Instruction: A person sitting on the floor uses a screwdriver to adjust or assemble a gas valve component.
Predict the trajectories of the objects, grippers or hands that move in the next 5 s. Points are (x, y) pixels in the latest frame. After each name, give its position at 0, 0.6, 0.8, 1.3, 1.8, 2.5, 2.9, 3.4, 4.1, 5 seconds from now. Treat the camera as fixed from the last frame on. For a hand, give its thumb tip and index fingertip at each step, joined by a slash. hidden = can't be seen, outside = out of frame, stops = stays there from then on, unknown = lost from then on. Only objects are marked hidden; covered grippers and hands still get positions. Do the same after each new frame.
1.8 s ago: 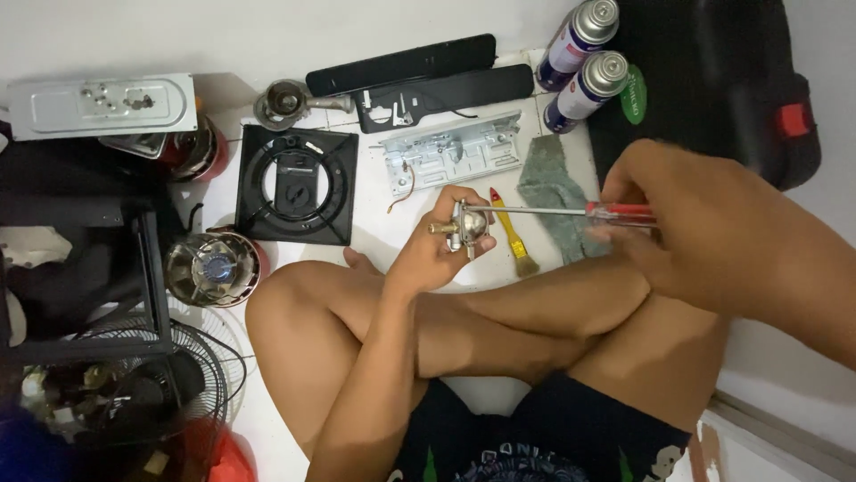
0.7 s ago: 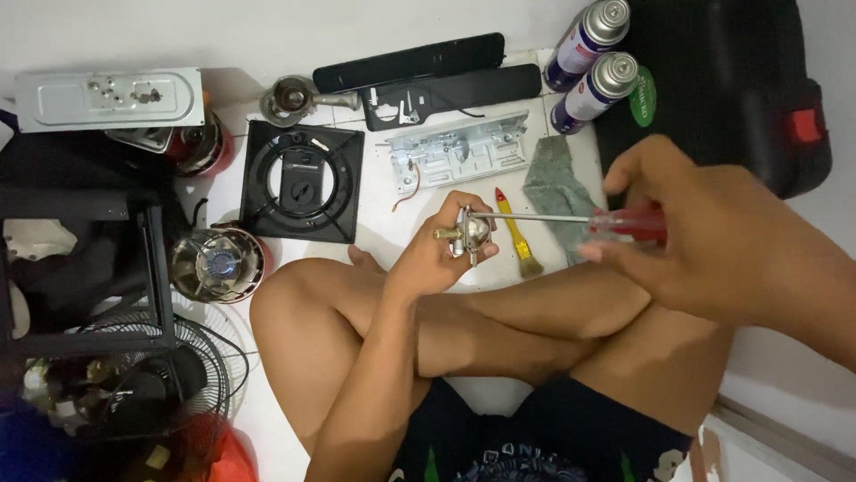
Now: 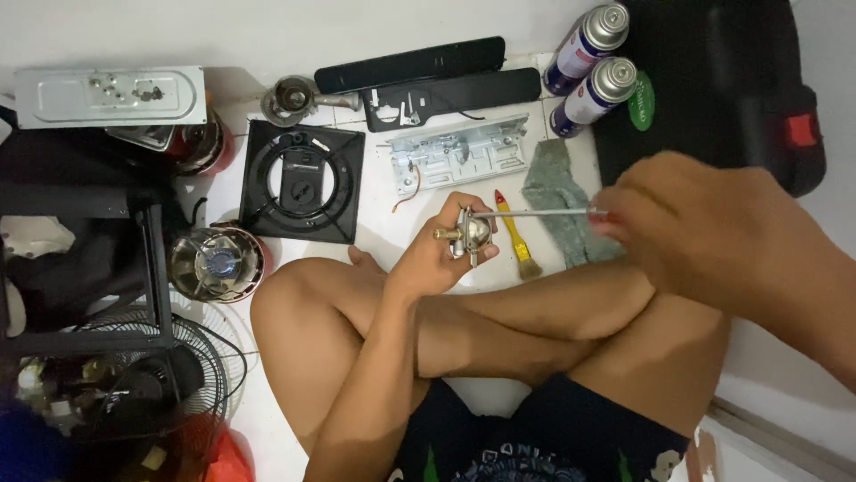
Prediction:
red-handled screwdriver: (583, 212) (588, 234) (577, 223) (578, 236) (568, 235) (569, 236) (566, 237) (565, 239) (585, 211) (592, 247)
left hand: (495, 254)/(486, 216) (495, 256)/(491, 217) (488, 253)/(481, 216) (490, 266)/(487, 231) (480, 265)/(477, 228) (480, 269)/(478, 230) (477, 264)/(476, 227) (474, 270)/(472, 236) (483, 267)/(478, 216) (481, 255)/(471, 212)
right hand: (616, 223)/(613, 202) (606, 265)/(622, 230) (603, 231)/(609, 219) (591, 237)/(618, 254) (584, 253)/(590, 223) (589, 246)/(591, 238) (586, 243)/(595, 231) (587, 251)/(603, 240) (603, 224)/(626, 208) (612, 263)/(632, 245)

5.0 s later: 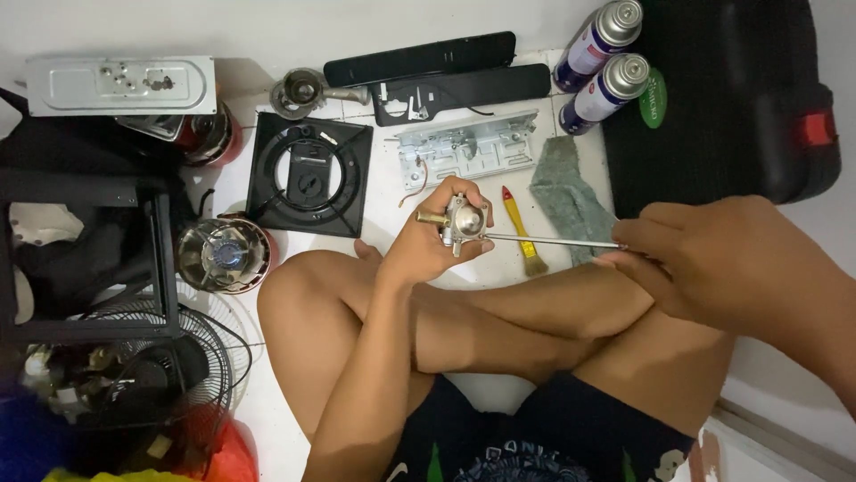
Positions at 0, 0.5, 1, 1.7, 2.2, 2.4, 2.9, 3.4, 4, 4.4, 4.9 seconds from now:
metal gas valve: (460, 222) (461, 222) (457, 222) (450, 221) (450, 221) (448, 218) (454, 225) (447, 226) (448, 229) (450, 228) (438, 228)
red-handled screwdriver: (599, 244) (599, 244) (588, 243) (585, 238) (581, 238) (575, 237) (573, 247) (572, 253) (571, 259) stops
left hand: (486, 251)/(477, 207) (487, 251)/(478, 207) (483, 246)/(474, 207) (477, 245)/(464, 205) (471, 241)/(464, 206) (469, 239)/(462, 204) (467, 244)/(468, 212) (464, 246)/(460, 212) (464, 248)/(463, 216) (465, 247)/(462, 211) (456, 247)/(451, 214)
right hand: (619, 260)/(641, 242) (619, 260)/(639, 244) (611, 256)/(621, 238) (614, 250)/(624, 237) (602, 250)/(614, 235) (610, 261)/(610, 231) (595, 256)/(604, 249) (616, 274)/(604, 250) (598, 267)/(602, 280) (580, 283)/(610, 264) (589, 280)/(604, 273)

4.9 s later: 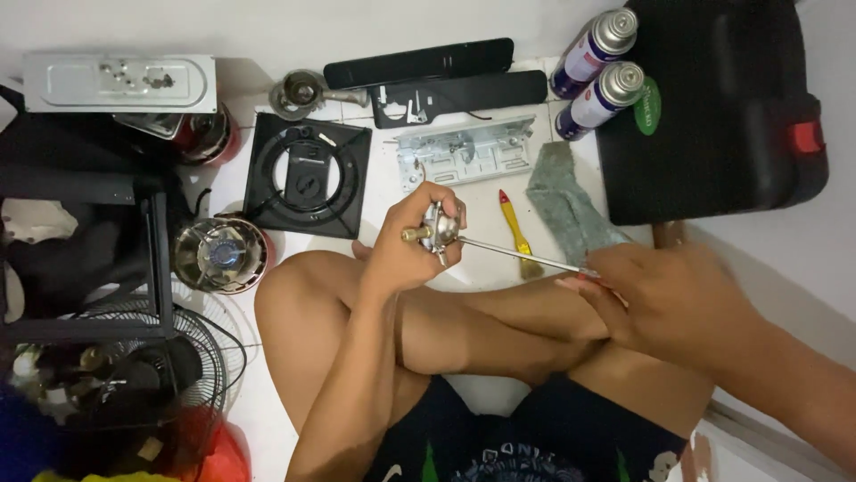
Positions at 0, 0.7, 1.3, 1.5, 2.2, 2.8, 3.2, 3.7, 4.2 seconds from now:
metal gas valve: (437, 230) (453, 223) (454, 224) (454, 226) (450, 224) (448, 231) stops
red-handled screwdriver: (567, 266) (594, 241) (596, 233) (594, 236) (593, 234) (584, 241) (589, 233) (579, 245) (579, 244)
left hand: (454, 249)/(450, 217) (473, 245)/(465, 190) (479, 248)/(467, 190) (477, 251)/(466, 192) (475, 248)/(461, 193) (471, 250)/(458, 207) (470, 254)/(457, 210) (468, 255)/(462, 217) (465, 257)/(455, 216)
right hand: (586, 284)/(600, 277) (612, 264)/(638, 248) (625, 255)/(639, 234) (622, 260)/(633, 235) (617, 255)/(633, 236) (598, 258)/(624, 240) (604, 254)/(621, 233) (582, 265)/(623, 260) (585, 259)/(610, 246)

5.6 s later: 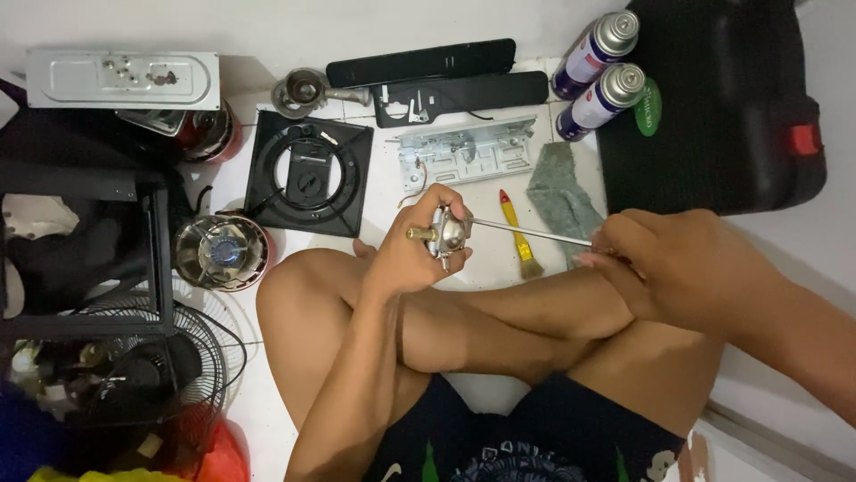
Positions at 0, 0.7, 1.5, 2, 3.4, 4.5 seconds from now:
metal gas valve: (445, 234) (446, 220) (430, 179) (433, 194) (466, 212) (467, 213)
red-handled screwdriver: (578, 241) (580, 225) (509, 253) (520, 243) (529, 244) (537, 245)
left hand: (463, 257)/(456, 218) (467, 242)/(455, 201) (461, 190)/(425, 152) (436, 178)/(440, 179) (474, 183)/(483, 193) (479, 189)/(488, 200)
right hand: (592, 263)/(618, 257) (590, 245)/(614, 235) (514, 260)/(517, 256) (525, 253)/(528, 249) (537, 253)/(537, 248) (547, 258)/(567, 248)

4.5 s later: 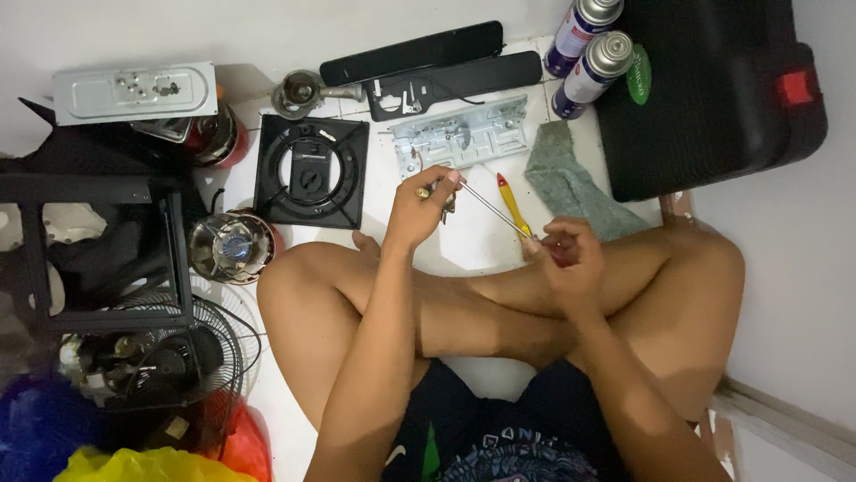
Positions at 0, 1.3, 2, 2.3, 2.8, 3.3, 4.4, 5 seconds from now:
metal gas valve: (444, 199) (487, 223) (469, 234) (467, 226) (461, 223) stops
red-handled screwdriver: (519, 229) (633, 234) (638, 260) (604, 255) (575, 257) (575, 257) (572, 267) (568, 270)
left hand: (455, 175)/(465, 185) (483, 268)/(491, 207) (462, 201)/(488, 212) (459, 189)/(480, 209) (454, 185)/(474, 208) (449, 182)/(473, 210) (443, 177)/(474, 204) (444, 177)/(473, 204)
right hand: (529, 241)/(548, 230) (716, 234)/(715, 216) (716, 251)/(732, 230) (653, 262)/(683, 241) (612, 257)/(648, 242) (618, 256)/(648, 246) (602, 279)/(645, 264) (593, 282)/(638, 269)

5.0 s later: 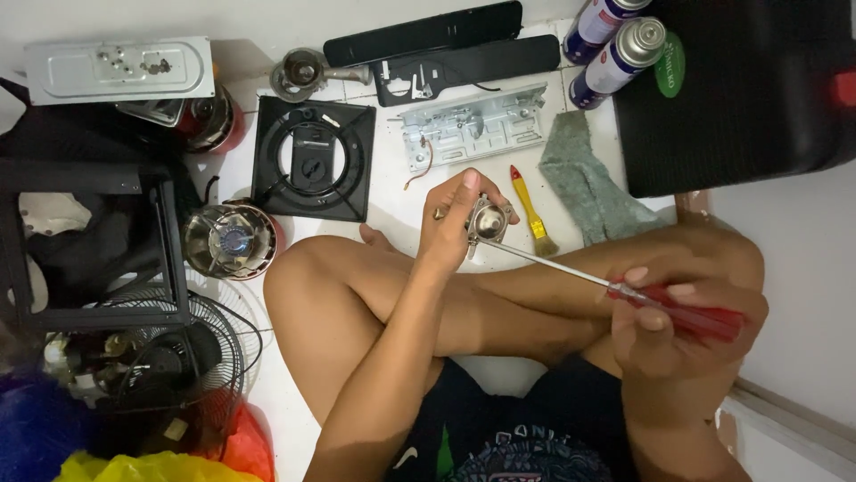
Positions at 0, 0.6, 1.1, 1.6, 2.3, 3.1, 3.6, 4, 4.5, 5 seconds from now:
metal gas valve: (486, 221) (485, 219) (486, 220) (487, 220) (488, 220) (492, 226) (500, 233) (499, 227) stops
red-handled screwdriver: (611, 285) (614, 285) (611, 287) (612, 289) (612, 286) (662, 238) (665, 235) (666, 235) (654, 234) (656, 233)
left hand: (469, 177)/(498, 205) (470, 174)/(498, 203) (471, 177)/(498, 205) (470, 176)/(497, 203) (472, 176)/(498, 203) (492, 188)/(510, 213) (504, 200)/(529, 203) (501, 197)/(518, 203) (502, 184)/(517, 198) (502, 185)/(512, 201)
right hand: (641, 300)/(690, 287) (648, 299)/(696, 288) (645, 300)/(686, 292) (646, 304)/(691, 296) (647, 304)/(690, 288) (741, 248)/(743, 229) (741, 242)/(750, 227) (741, 248)/(755, 228) (726, 248)/(741, 229) (722, 244)/(736, 226)

